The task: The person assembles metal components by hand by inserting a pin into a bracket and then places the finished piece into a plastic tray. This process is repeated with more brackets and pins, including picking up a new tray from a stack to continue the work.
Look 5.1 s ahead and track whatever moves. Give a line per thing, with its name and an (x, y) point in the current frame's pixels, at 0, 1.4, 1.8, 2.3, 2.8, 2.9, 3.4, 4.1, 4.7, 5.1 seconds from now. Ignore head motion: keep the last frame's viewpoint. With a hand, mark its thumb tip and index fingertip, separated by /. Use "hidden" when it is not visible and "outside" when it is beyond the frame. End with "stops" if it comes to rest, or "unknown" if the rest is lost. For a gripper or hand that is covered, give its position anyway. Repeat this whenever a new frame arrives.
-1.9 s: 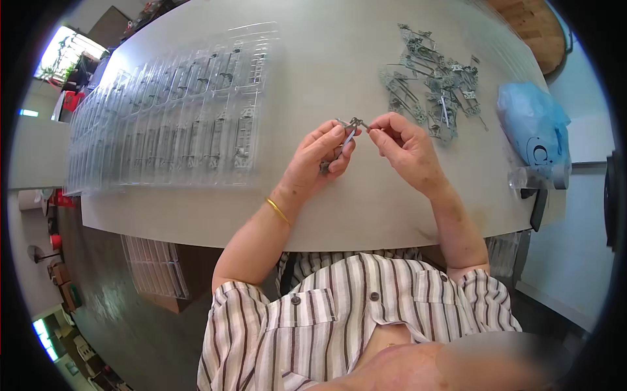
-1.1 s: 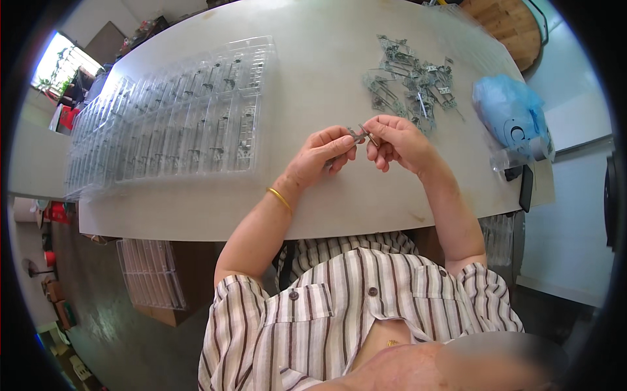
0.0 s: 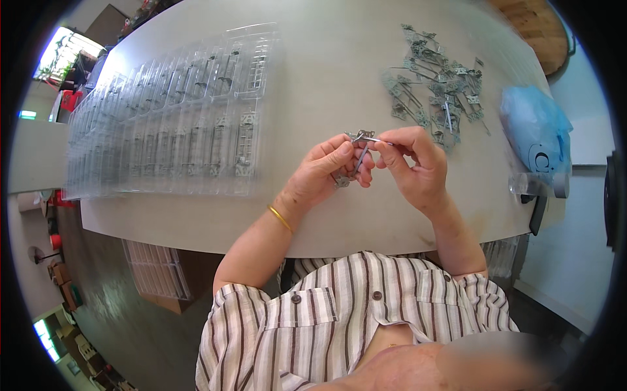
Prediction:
metal wire bracket with end plates: (353, 157) (355, 162) (342, 146) (358, 154) (353, 169) (352, 163) (355, 161) (364, 159) (364, 158) (349, 152)
small metal pin: (374, 141) (382, 155) (380, 160) (387, 160) (382, 165) (385, 159) (382, 137) (372, 139) (401, 125) (374, 137)
left hand: (345, 141)/(368, 146) (359, 168)/(365, 144) (342, 156)/(335, 121) (360, 176)/(353, 133) (338, 147)/(346, 167) (340, 146)/(345, 168) (343, 150)/(349, 166) (359, 167)/(359, 175) (354, 164)/(355, 174) (339, 149)/(345, 161)
right hand: (382, 145)/(388, 141) (392, 155)/(403, 150) (390, 139)/(395, 147) (390, 139)/(396, 144) (386, 149)/(394, 149) (391, 146)/(397, 144) (392, 146)/(399, 138) (382, 147)/(384, 147) (401, 135)/(398, 131) (382, 147)/(382, 143)

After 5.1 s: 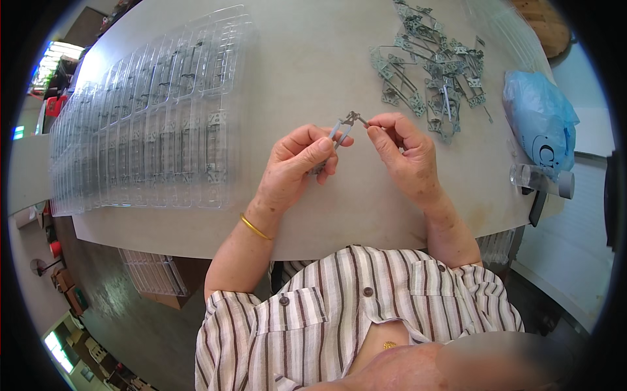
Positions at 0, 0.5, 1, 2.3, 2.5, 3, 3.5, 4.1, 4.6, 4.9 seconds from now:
metal wire bracket with end plates: (336, 140) (339, 140) (357, 157) (346, 148) (344, 148) (337, 136) (342, 136) (342, 127) (364, 147) (362, 171)
small metal pin: (363, 121) (364, 123) (372, 136) (372, 132) (376, 134) (401, 121) (372, 150) (379, 143) (388, 131) (375, 138)
left hand: (324, 138)/(332, 150) (332, 144)/(333, 157) (352, 166)/(344, 175) (347, 156)/(350, 157) (343, 151)/(348, 153) (339, 141)/(337, 139) (336, 143)/(336, 133) (319, 124)/(315, 104) (346, 152)/(346, 137) (328, 183)/(341, 179)
right hand: (373, 132)/(372, 128) (374, 132)/(375, 130) (380, 127)/(372, 143) (380, 140)/(391, 136) (379, 144)/(388, 141) (391, 125)/(395, 124) (373, 126)/(380, 131) (378, 122)/(390, 125) (389, 109)/(399, 113) (375, 113)/(386, 119)

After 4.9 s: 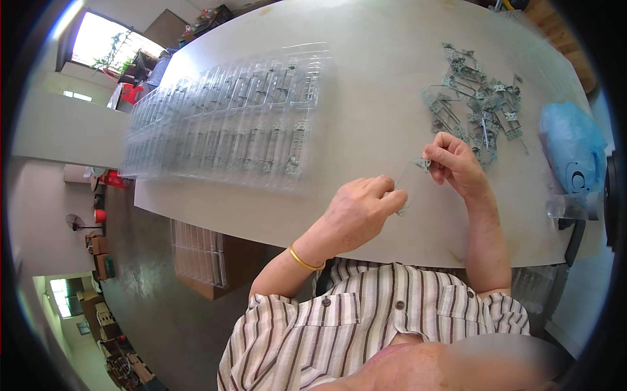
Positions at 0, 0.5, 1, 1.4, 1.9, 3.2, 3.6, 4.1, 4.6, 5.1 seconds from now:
metal wire bracket with end plates: (409, 182) (291, 106) (304, 80) (306, 83) (305, 87) (316, 89) (316, 89) (316, 89) (316, 89) hidden
small metal pin: (427, 169) (409, 178) hidden hidden hidden (437, 157) (466, 153) (446, 154) (431, 164) (413, 176)
clear plastic compartment tray: (198, 250) (198, 250) (198, 250) (198, 250) (198, 250) (198, 248) (209, 248) (192, 252) (120, 241) (254, 76)
left hand: (384, 202)/(395, 200) (288, 101)/(288, 98) (296, 86)/(296, 85) (300, 92)/(301, 92) (299, 94)/(300, 92) (218, 255)/(210, 255) (244, 257)/(237, 258) (199, 268)/(198, 272) (151, 254)/(154, 260) (329, 153)/(336, 141)
right hand: (429, 147)/(438, 153) (405, 162)/(414, 167) (403, 165)/(414, 171) (403, 167)/(414, 172) (403, 165)/(413, 170) (435, 140)/(442, 148) (464, 136)/(470, 145) (444, 137)/(451, 144) (416, 146)/(422, 151) (411, 164)/(419, 167)

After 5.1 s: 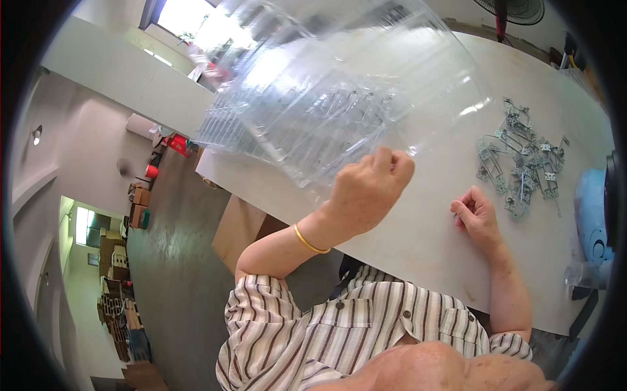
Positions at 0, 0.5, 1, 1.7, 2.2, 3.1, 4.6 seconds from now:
small metal pin: (456, 215) (457, 218) (454, 220) (459, 221) (462, 221) (468, 221) (467, 214)
clear plastic compartment tray: (338, 88) (329, 113) (319, 116) (327, 113) (315, 122) stops
left hand: (387, 170)/(394, 160) (369, 168)/(374, 156) (375, 145)/(367, 134) (381, 145)/(363, 143) (405, 235)/(390, 240) (419, 251)/(404, 255) (195, 293)/(279, 329)
right hand: (456, 202)/(462, 208) (457, 206)/(463, 211) (454, 207)/(460, 212) (459, 210)/(465, 215) (469, 208)/(473, 212) (471, 205)/(474, 211) (470, 197)/(473, 205)

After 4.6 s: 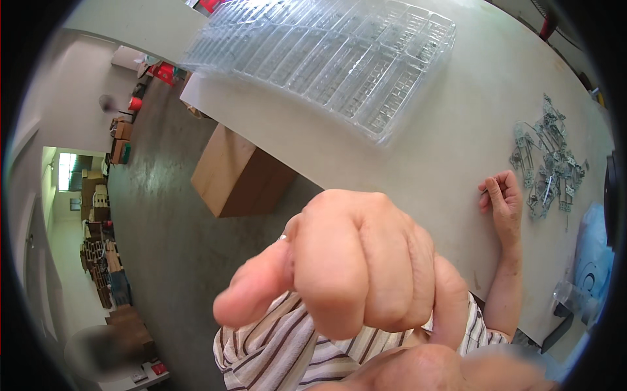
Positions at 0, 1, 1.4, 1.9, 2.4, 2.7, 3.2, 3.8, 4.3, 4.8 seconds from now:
metal wire bracket with end plates: (524, 152) (524, 152) (524, 152) (524, 152) (524, 152) (524, 152) (524, 152) (524, 152) (522, 166) (544, 158)
left hand: (213, 297)/(326, 324) (474, 180)/(436, 235) (470, 189)/(438, 227) (469, 200)/(431, 240) (472, 206)/(432, 245) (474, 206)/(438, 246) (470, 218)/(433, 241) (494, 197)/(471, 214) (519, 169)/(518, 161) (533, 163)/(528, 161)
right hand: (491, 177)/(491, 185) (485, 187)/(485, 194) (482, 190)/(481, 195) (474, 201)/(476, 204) (473, 209)/(476, 209) (475, 207)/(478, 206) (473, 189)/(470, 193) (484, 179)/(478, 185) (476, 181)/(468, 186) (476, 181)/(471, 187)

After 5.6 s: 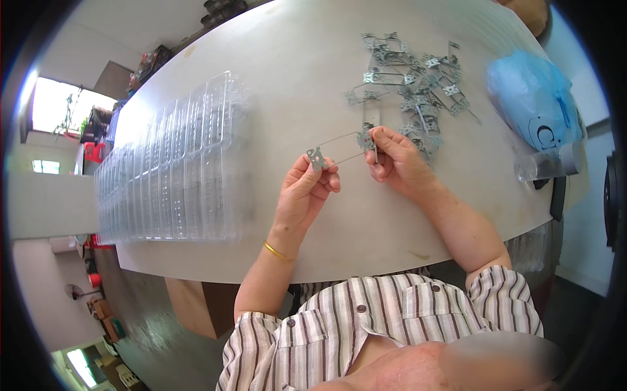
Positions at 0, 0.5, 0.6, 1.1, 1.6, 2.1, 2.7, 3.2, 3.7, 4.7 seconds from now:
small metal pin: (375, 152) (381, 163) (382, 165) (388, 175) (394, 141) (342, 141) (336, 150) (333, 150) (338, 152) (365, 180)
metal wire bracket with end plates: (341, 149) (357, 155) (361, 160) (353, 185) (327, 175) (332, 176) (332, 181) (332, 180) (347, 167) (352, 181)
left hand: (314, 161)/(323, 163) (317, 163)/(328, 165) (315, 161)/(332, 168) (339, 172)/(350, 188) (314, 162)/(331, 169) (316, 155)/(347, 163) (321, 159)/(353, 168) (320, 160)/(350, 167) (334, 163)/(356, 168) (354, 187)/(355, 176)
right hand: (378, 127)/(370, 140) (383, 135)/(379, 141) (386, 136)/(382, 143) (378, 156)/(376, 160) (395, 119)/(392, 120) (354, 131)/(357, 125) (349, 147)/(354, 140) (346, 152)/(352, 146) (351, 154)/(356, 152) (352, 158)/(353, 168)

